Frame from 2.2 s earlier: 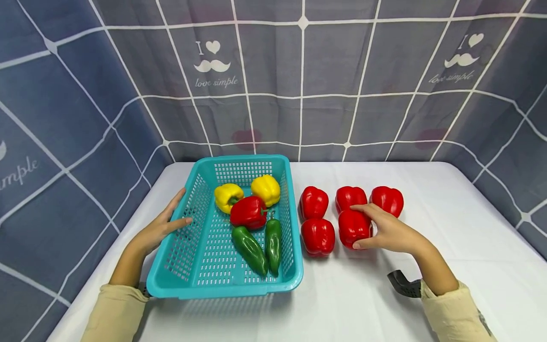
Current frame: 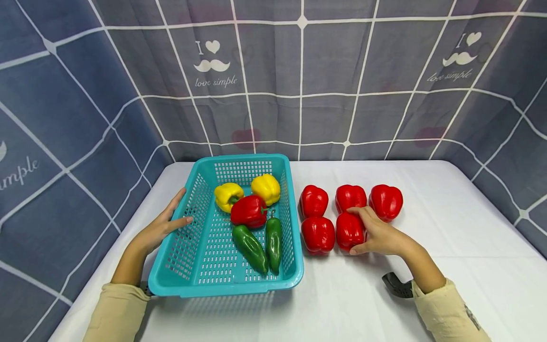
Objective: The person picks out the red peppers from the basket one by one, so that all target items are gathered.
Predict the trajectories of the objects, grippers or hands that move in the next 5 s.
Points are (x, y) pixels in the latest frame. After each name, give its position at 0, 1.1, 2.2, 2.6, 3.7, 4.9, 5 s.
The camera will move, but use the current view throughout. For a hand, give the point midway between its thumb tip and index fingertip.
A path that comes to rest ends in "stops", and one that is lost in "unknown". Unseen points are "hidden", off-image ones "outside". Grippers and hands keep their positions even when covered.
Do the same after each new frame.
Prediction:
right hand: (349, 234) (351, 234) (352, 234) (352, 234) (332, 213) (254, 206) (252, 207)

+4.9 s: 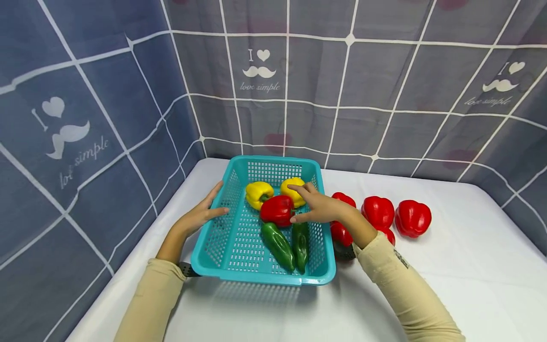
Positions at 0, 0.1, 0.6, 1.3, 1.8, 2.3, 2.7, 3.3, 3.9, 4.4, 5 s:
red bell pepper: (277, 211) (277, 211) (277, 211) (268, 216) (255, 232) (252, 235) (252, 235) (242, 236) (238, 234) (244, 225) (260, 212)
green chili pepper: (278, 246) (278, 246) (278, 246) (277, 252) (276, 264) stops
right hand: (288, 204) (285, 206) (280, 208) (271, 218) (263, 237) (271, 230) (262, 229) (239, 237) (231, 237) (241, 225) (258, 212)

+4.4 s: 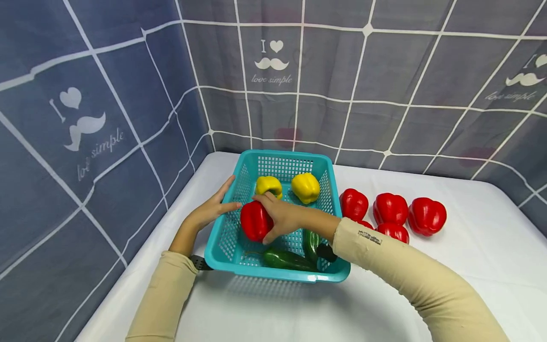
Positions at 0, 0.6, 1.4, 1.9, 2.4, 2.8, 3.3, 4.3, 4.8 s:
red bell pepper: (256, 220) (273, 208) (302, 205) (314, 202) (325, 203) (332, 203) (338, 202) (381, 203) (404, 210)
right hand: (254, 220) (271, 208) (300, 205) (313, 202) (323, 202) (329, 202) (337, 202) (382, 206) (404, 213)

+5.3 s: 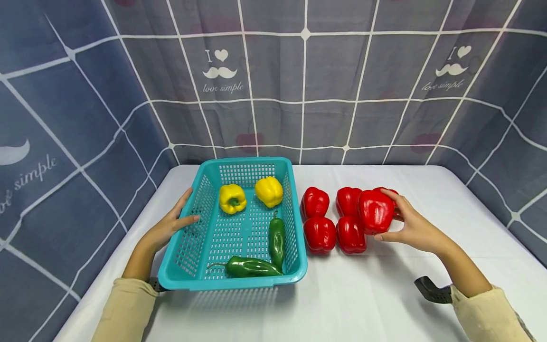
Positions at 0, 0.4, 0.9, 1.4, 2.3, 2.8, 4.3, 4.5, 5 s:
red bell pepper: (376, 211) (386, 220) (387, 227) (386, 230) (384, 232) stops
right hand: (377, 214) (391, 223) (392, 229) (390, 232) (388, 236) (389, 236) (392, 237) stops

